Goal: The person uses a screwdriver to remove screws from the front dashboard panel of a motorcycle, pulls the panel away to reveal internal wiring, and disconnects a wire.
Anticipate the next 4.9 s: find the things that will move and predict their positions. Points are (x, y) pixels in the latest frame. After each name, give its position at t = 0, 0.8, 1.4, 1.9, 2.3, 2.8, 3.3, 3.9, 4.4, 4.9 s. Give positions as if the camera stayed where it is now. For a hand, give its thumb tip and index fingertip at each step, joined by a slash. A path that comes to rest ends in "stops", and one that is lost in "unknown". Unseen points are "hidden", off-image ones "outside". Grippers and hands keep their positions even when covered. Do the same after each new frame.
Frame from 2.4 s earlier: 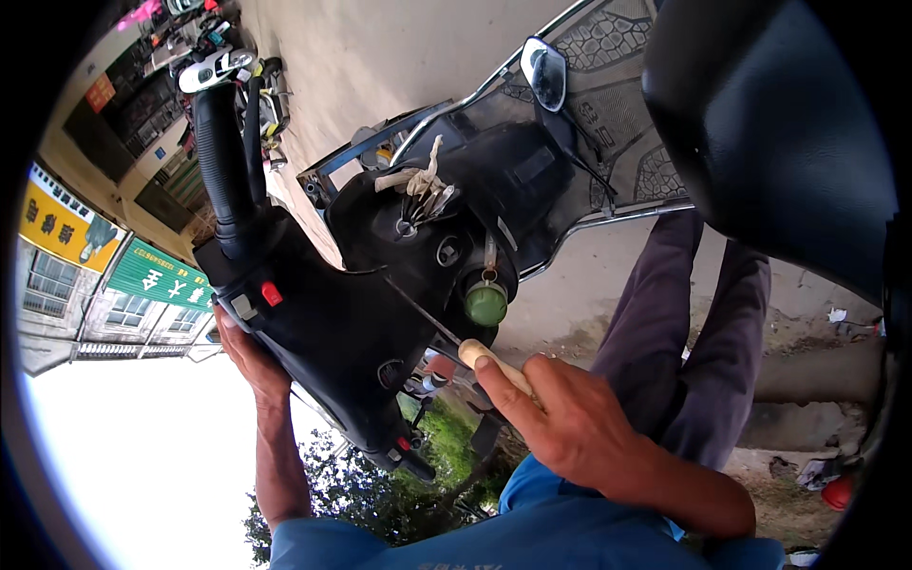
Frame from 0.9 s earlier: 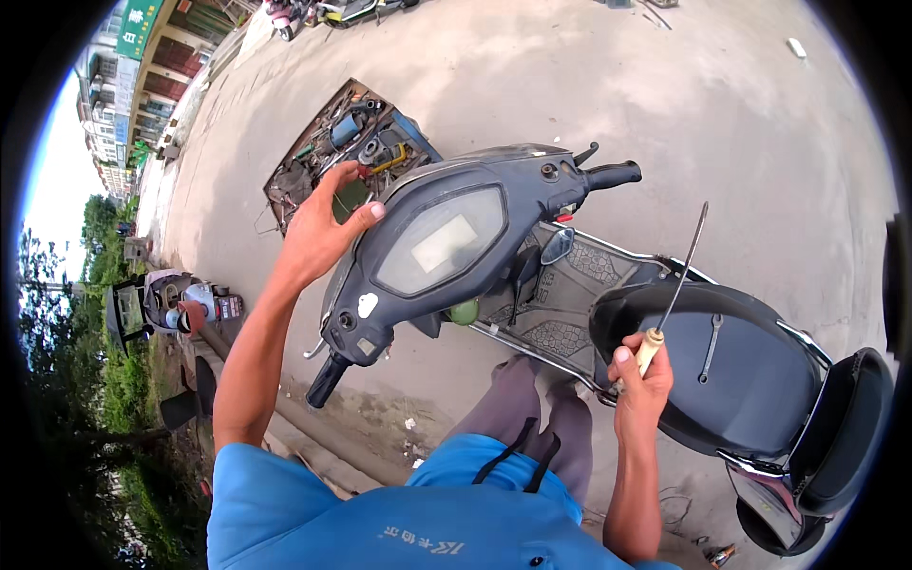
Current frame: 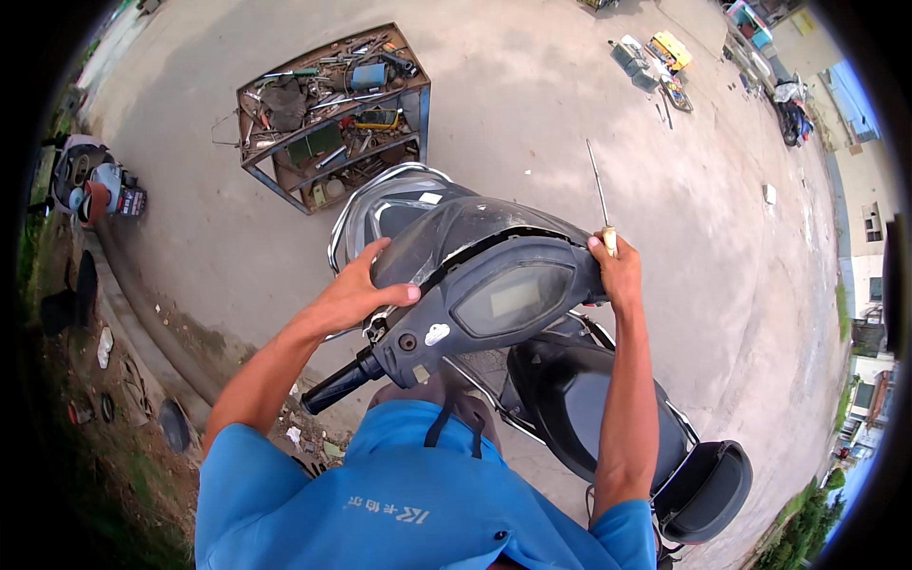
wooden-handled screwdriver: (601, 207) (620, 207) (516, 368) (478, 451) (479, 500) (538, 503) (538, 478) (312, 357) (325, 308) (368, 313)
black front handlebar cover panel: (463, 225) (468, 229) (432, 254) (428, 280) stops
scooter handlebar with dashboard: (510, 296) (517, 299) (508, 301) (515, 311) (508, 316) (499, 323) (491, 330) stops
left hand: (414, 296)/(384, 245) (425, 307)/(393, 247) (410, 311)/(386, 264) (416, 399)/(394, 340) (325, 368)/(328, 357) (299, 378)/(303, 370) (298, 342)/(307, 326) (268, 379)/(293, 348) (293, 325)/(307, 310) (344, 337)/(354, 317)
right hand: (592, 240)/(596, 240) (600, 242)/(604, 231) (465, 379)/(472, 375) (426, 454)/(459, 443) (461, 484)/(480, 489) (530, 489)/(535, 497) (526, 468)/(542, 465) (283, 365)/(318, 350) (538, 397)/(607, 393) (539, 404)/(618, 413)

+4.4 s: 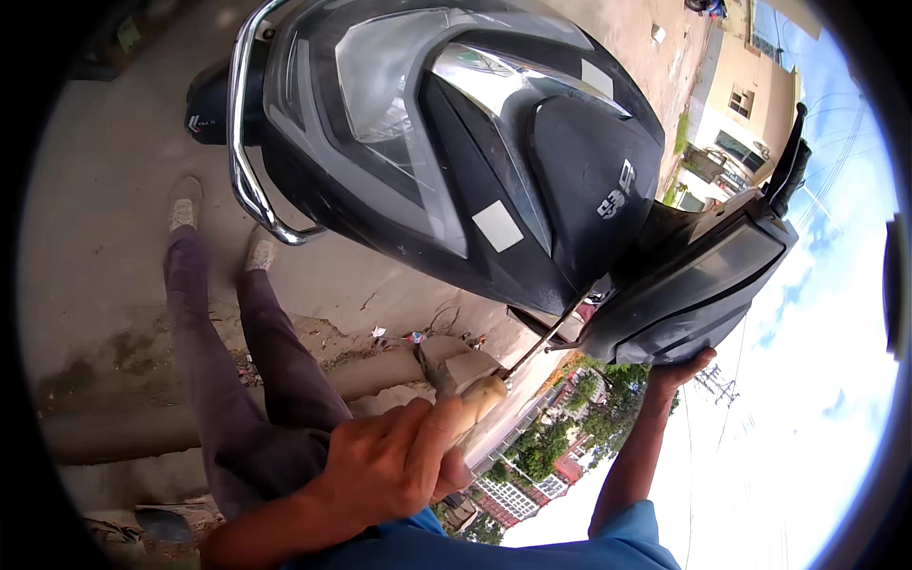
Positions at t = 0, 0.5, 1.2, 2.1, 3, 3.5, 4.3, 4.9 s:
wooden-handled screwdriver: (509, 375) (555, 324) (545, 329) (562, 315) (448, 257) (425, 221) (489, 275) (538, 301)
left hand: (454, 440)/(454, 397) (527, 376)/(521, 337) (521, 377)/(509, 342) (553, 347)/(520, 325) (437, 199)/(421, 238) (389, 233)/(390, 222) (450, 308)/(464, 275) (493, 305)/(481, 291)

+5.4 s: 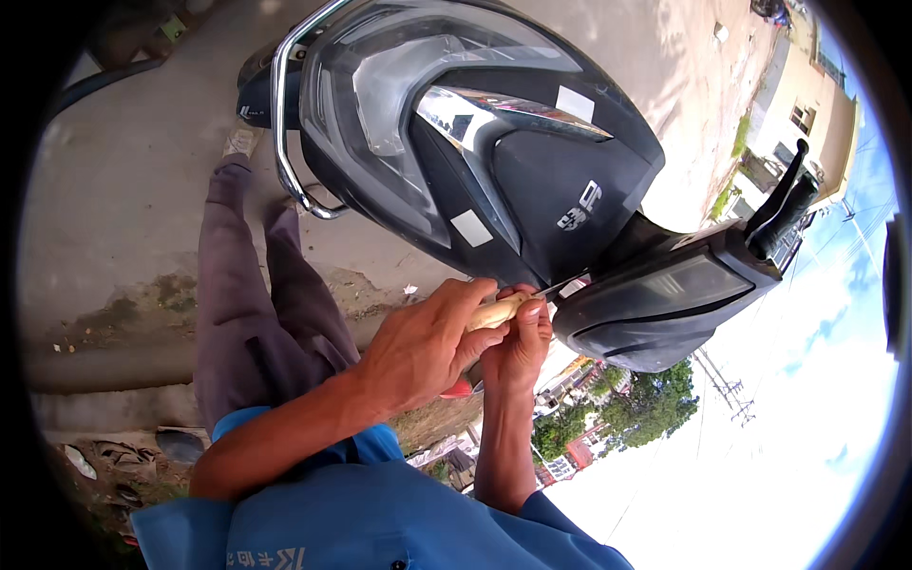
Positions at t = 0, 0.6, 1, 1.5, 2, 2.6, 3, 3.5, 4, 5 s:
wooden-handled screwdriver: (524, 299) (527, 300) (520, 291) (511, 296) (471, 303) (429, 310) (400, 326) (360, 308) (387, 315) (457, 333)
black front handlebar cover panel: (658, 306) (658, 306) (658, 306) (658, 306) (666, 294) (660, 301) (582, 284) (500, 269) (498, 288) (591, 392)
left hand: (481, 329)/(489, 295) (491, 336)/(497, 296) (480, 324)/(480, 277) (486, 286)/(482, 254) (598, 340)/(607, 256) (601, 338)/(587, 269) (518, 325)/(519, 253) (443, 236)/(468, 210) (487, 215)/(505, 207) (378, 21)/(428, 29)
right hand: (533, 303)/(522, 276) (551, 301)/(539, 277) (546, 291)/(534, 275) (536, 296)/(525, 281) (496, 282)/(498, 275) (478, 276)/(472, 280) (442, 293)/(429, 297) (381, 285)/(386, 272) (429, 334)/(423, 332) (434, 371)/(449, 319)

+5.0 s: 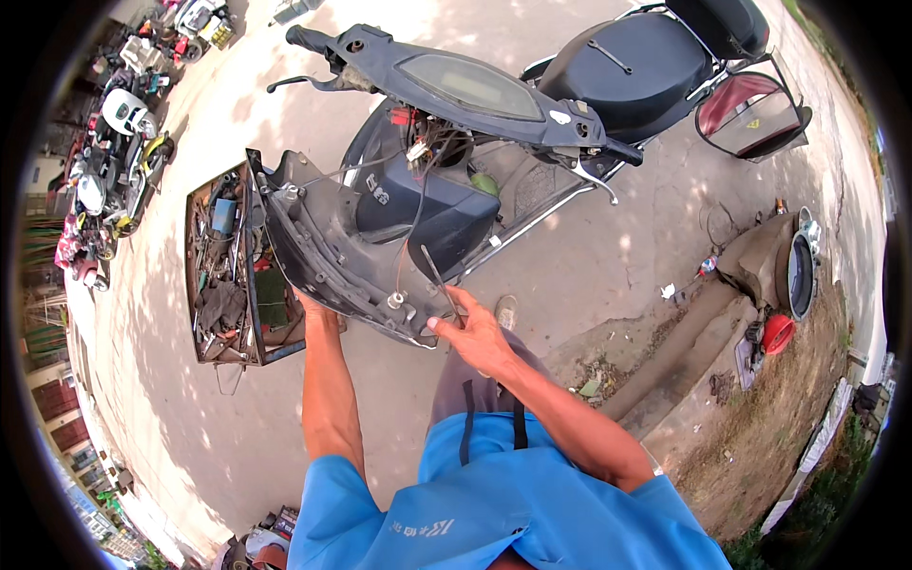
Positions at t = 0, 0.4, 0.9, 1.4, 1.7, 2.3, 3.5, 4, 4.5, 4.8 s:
wooden-handled screwdriver: (446, 291) (460, 296) (570, 384) (560, 391) (533, 371) (549, 344) (533, 341) (522, 370) (573, 381) (607, 353)
black front handlebar cover panel: (339, 256) (337, 278) (332, 278) (344, 294) stops
left hand: (294, 260)/(311, 239) (300, 268)/(318, 250) (330, 314)/(343, 303) (500, 351)/(497, 350) (508, 373)/(511, 366) (492, 329)/(491, 330) (496, 302)/(499, 299) (473, 230)/(474, 226) (550, 352)/(542, 347) (610, 373)/(600, 359)
right hand: (435, 323)/(445, 288) (442, 335)/(453, 296) (560, 370)/(557, 366) (560, 382)/(556, 376) (534, 365)/(529, 360) (551, 338)/(543, 335) (530, 338)/(526, 335) (516, 370)/(514, 363) (571, 382)/(567, 371) (605, 363)/(599, 346)

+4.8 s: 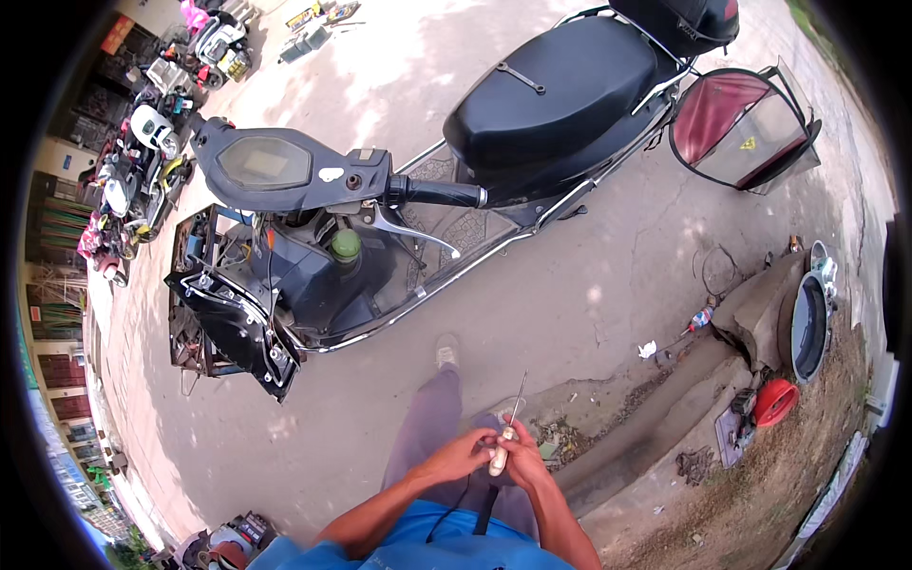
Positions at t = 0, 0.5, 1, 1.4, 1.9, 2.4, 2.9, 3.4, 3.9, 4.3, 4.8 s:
wooden-handled screwdriver: (509, 426) (588, 312) (574, 107) (549, 72) (545, 91) stops
scooter handlebar with dashboard: (265, 162) (265, 162) (265, 162) (265, 162) (266, 170) (279, 171) (236, 177) (201, 208) (204, 199) (208, 200) (218, 197)
left hand: (493, 451)/(492, 433) (478, 351)/(476, 325) (432, 288)/(425, 264) (407, 286)/(395, 275) (431, 224)/(408, 238) (439, 225)/(423, 227) (386, 265)/(383, 263) (303, 325)/(291, 313) (296, 317)/(280, 306) (310, 280)/(275, 258) (301, 270)/(284, 256)
right hand: (501, 438)/(504, 417) (574, 345)/(588, 317) (585, 141)/(585, 116) (567, 91)/(562, 74) (566, 117)/(565, 90) (441, 217)/(447, 214) (403, 265)/(410, 270) (327, 296)/(333, 316) (343, 293)/(337, 319) (362, 290)/(360, 304) (379, 273)/(375, 285)

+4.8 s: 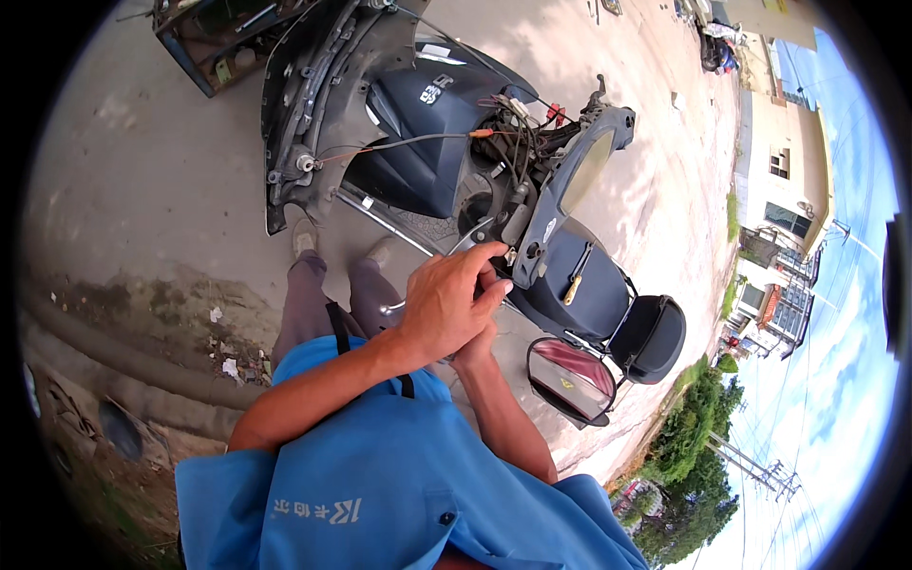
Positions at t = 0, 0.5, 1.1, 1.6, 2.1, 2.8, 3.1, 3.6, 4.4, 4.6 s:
wooden-handled screwdriver: (579, 276) (579, 276) (579, 276) (579, 276) (579, 276) (579, 276) (576, 267) (542, 265) (524, 225) (520, 227)
scooter handlebar with dashboard: (581, 174) (574, 166) (539, 124) (552, 123) (559, 124) (598, 172) (525, 114) (475, 71) (448, 38) (450, 36)
left hand: (502, 285)/(503, 249) (493, 298)/(497, 263) (468, 295)/(461, 245) (521, 329)/(543, 253) (520, 330)/(540, 262) (489, 291)/(505, 224) (451, 270)/(488, 216) (440, 272)/(480, 216) (443, 286)/(474, 229) (447, 284)/(478, 231)
right hand: (476, 295)/(448, 274) (477, 305)/(449, 291) (475, 336)/(452, 319) (469, 332)/(442, 328) (460, 325)/(428, 324) (556, 299)/(575, 292) (562, 287)/(575, 276) (542, 284)/(534, 271) (518, 243)/(509, 230) (513, 247)/(504, 234)

